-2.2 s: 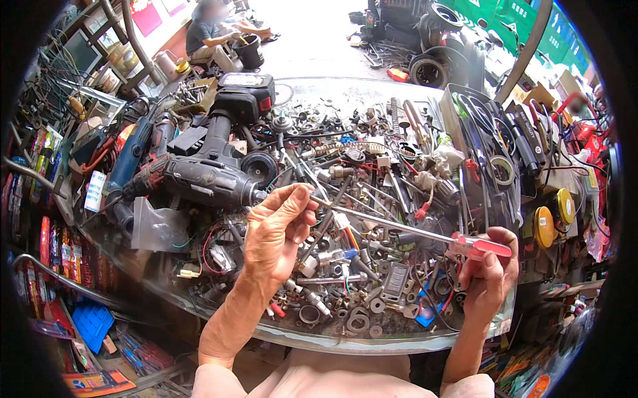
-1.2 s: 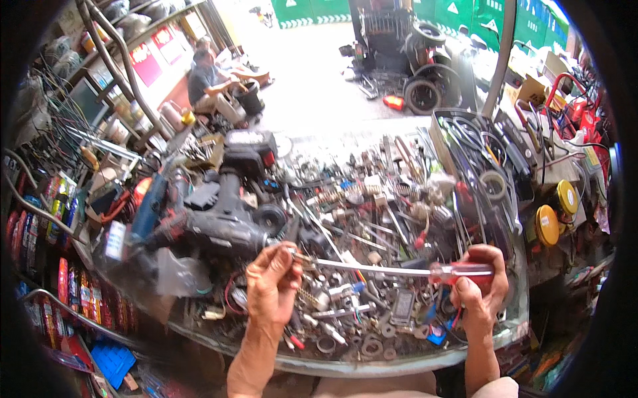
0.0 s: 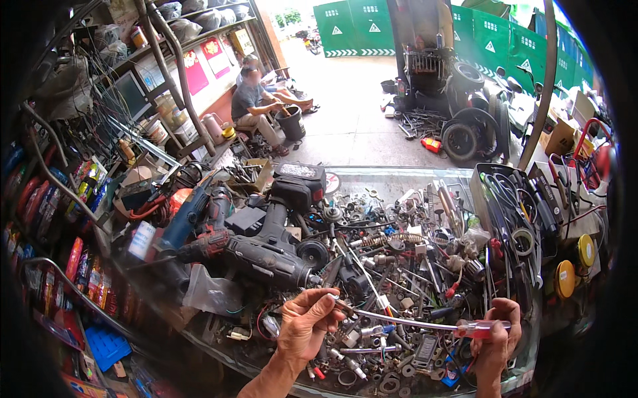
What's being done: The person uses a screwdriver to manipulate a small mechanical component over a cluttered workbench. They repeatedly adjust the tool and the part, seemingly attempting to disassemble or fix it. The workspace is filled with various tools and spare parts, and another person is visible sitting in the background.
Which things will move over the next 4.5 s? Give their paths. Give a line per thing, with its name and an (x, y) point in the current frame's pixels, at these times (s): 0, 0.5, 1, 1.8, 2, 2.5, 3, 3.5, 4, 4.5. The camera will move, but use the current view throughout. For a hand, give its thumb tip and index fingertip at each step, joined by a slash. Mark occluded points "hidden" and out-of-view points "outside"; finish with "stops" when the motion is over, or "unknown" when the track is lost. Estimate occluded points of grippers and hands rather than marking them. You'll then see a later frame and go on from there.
left hand: (326, 298)/(334, 290) (326, 298)/(332, 289) (321, 294)/(329, 287) (324, 296)/(331, 290) (323, 296)/(328, 291) (324, 296)/(329, 292) (322, 294)/(326, 285) (319, 294)/(314, 297) (323, 295)/(314, 298) (326, 296)/(332, 291)
right hand: (505, 315)/(496, 303) (493, 321)/(499, 302) (496, 323)/(494, 308) (500, 319)/(492, 311) (491, 324)/(494, 312) (497, 321)/(495, 313) (494, 323)/(491, 314) (495, 321)/(486, 315) (492, 330)/(494, 314) (507, 319)/(499, 308)

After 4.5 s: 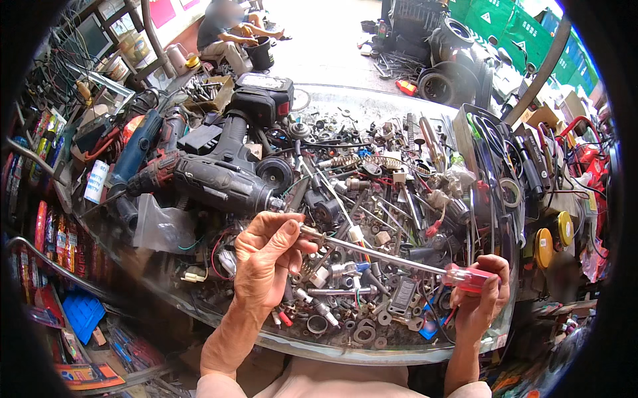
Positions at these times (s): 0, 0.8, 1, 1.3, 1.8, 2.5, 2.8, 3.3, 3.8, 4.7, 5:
long red-handled screwdriver: (410, 263) (416, 266) (417, 268) (414, 261) (418, 269) (414, 268) (423, 269) (420, 264) (421, 263) (420, 261) (445, 250)
small metal bolt-like part: (308, 231) (313, 237) (312, 237) (312, 233) (317, 241) (315, 241) (318, 242) (318, 237) (314, 235) (313, 232) (319, 229)
left hand: (290, 224)/(297, 218) (295, 227)/(299, 226) (295, 227)/(298, 227) (294, 222)/(299, 224) (298, 228)/(302, 232) (298, 227)/(300, 232) (300, 227)/(302, 232) (301, 225)/(304, 226) (297, 225)/(300, 226) (293, 222)/(298, 225) (299, 226)/(303, 222)
right hand: (496, 273)/(484, 259) (493, 269)/(486, 261) (496, 277)/(491, 259) (492, 263)/(481, 263) (503, 272)/(492, 260) (499, 265)/(484, 264) (500, 279)/(496, 259) (501, 272)/(492, 255) (502, 273)/(494, 256) (495, 281)/(497, 257) (504, 277)/(505, 261)

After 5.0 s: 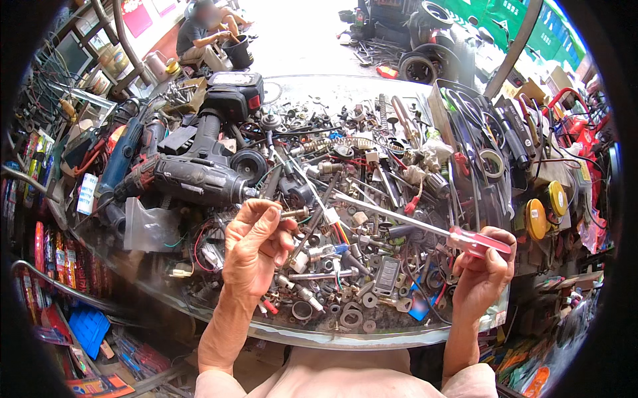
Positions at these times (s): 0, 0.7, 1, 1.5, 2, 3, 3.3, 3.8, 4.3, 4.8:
long red-handled screwdriver: (426, 226) (378, 219) (375, 226) stops
small metal bolt-like part: (291, 213) (310, 224) (317, 232) (367, 252) (382, 269) stops
left hand: (271, 211)/(275, 208) (294, 230)/(295, 219) (304, 241)/(308, 225) (353, 267)/(357, 248) (371, 278)/(375, 261) (373, 283)/(373, 265) (381, 286)/(378, 260) (375, 281)/(378, 261) (384, 284)/(389, 258) (380, 284)/(381, 261)
right hand: (492, 250)/(492, 234) (402, 270)/(415, 256) (394, 274)/(406, 259) (399, 266)/(407, 252) (388, 275)/(394, 262) (391, 279)/(399, 269) (395, 279)/(403, 271) stops

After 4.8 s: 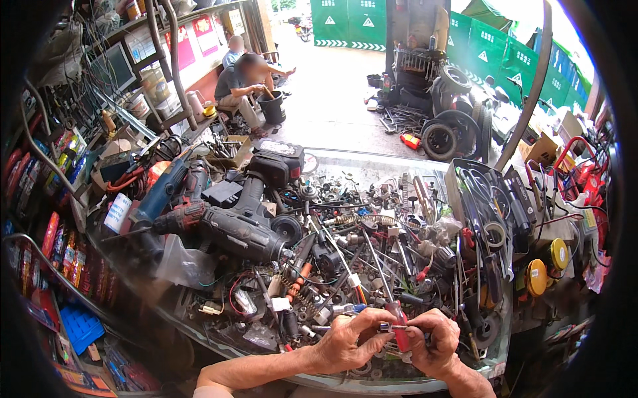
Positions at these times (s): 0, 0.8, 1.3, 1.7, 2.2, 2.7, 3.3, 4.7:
left hand: (391, 336)/(394, 317) (386, 332)/(388, 320) (389, 332)/(394, 326) (385, 326)/(393, 313) (383, 328)/(385, 322) (388, 330)/(390, 317) (389, 330)/(388, 314) (384, 324)/(387, 326)

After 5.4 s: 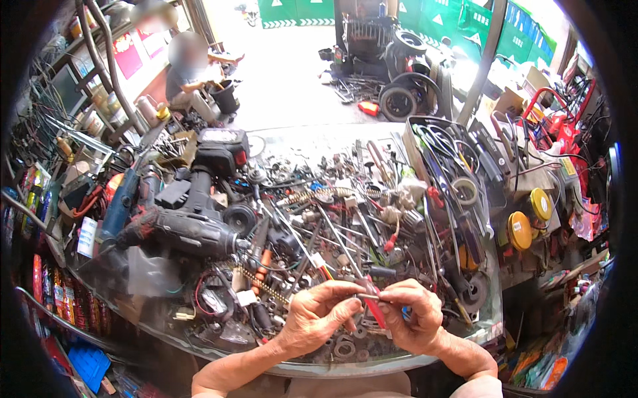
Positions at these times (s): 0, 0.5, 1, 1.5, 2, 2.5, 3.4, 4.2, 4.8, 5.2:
left hand: (356, 306)/(363, 290) (352, 307)/(357, 295) (348, 299)/(351, 298) (356, 306)/(357, 299) stops
right hand: (380, 305)/(384, 293) (374, 310)/(378, 299) (370, 315)/(375, 299) (369, 305)/(372, 298) (378, 305)/(388, 305) (377, 307)/(384, 304) (376, 307)/(380, 302) (373, 311)/(379, 301) (372, 315)/(378, 301) (378, 305)/(381, 306)

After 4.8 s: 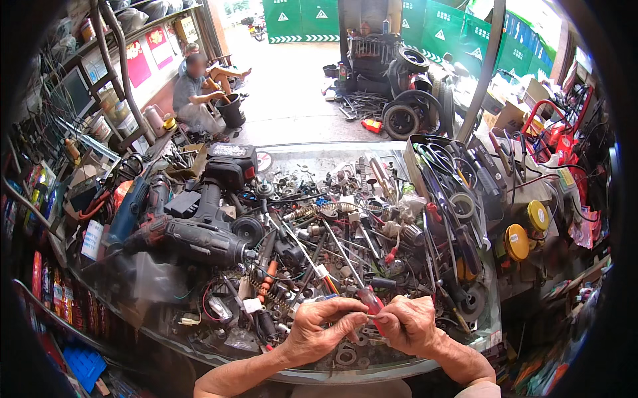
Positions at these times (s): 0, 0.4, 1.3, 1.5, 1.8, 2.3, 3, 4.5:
long red-handled screwdriver: (356, 277) (356, 277) (356, 277) (356, 277) (358, 278) (374, 258) (350, 331) (216, 154)
small metal bolt-like part: (371, 316) (370, 314) (369, 315) (367, 315) (356, 290) (285, 263) hidden (319, 284)
left hand: (360, 320)/(365, 309) (361, 320)/(365, 308) (358, 317)/(362, 306) (366, 324)/(370, 308) (345, 294)/(346, 283) (269, 270)/(280, 269) (277, 273)/(283, 277) (325, 289)/(301, 295)
right hand: (374, 323)/(380, 310) (380, 314)/(383, 314) (374, 322)/(379, 311) (379, 319)/(383, 315) (363, 323)/(373, 300) (388, 297)/(399, 285) (379, 353)/(383, 335) (214, 166)/(252, 174)

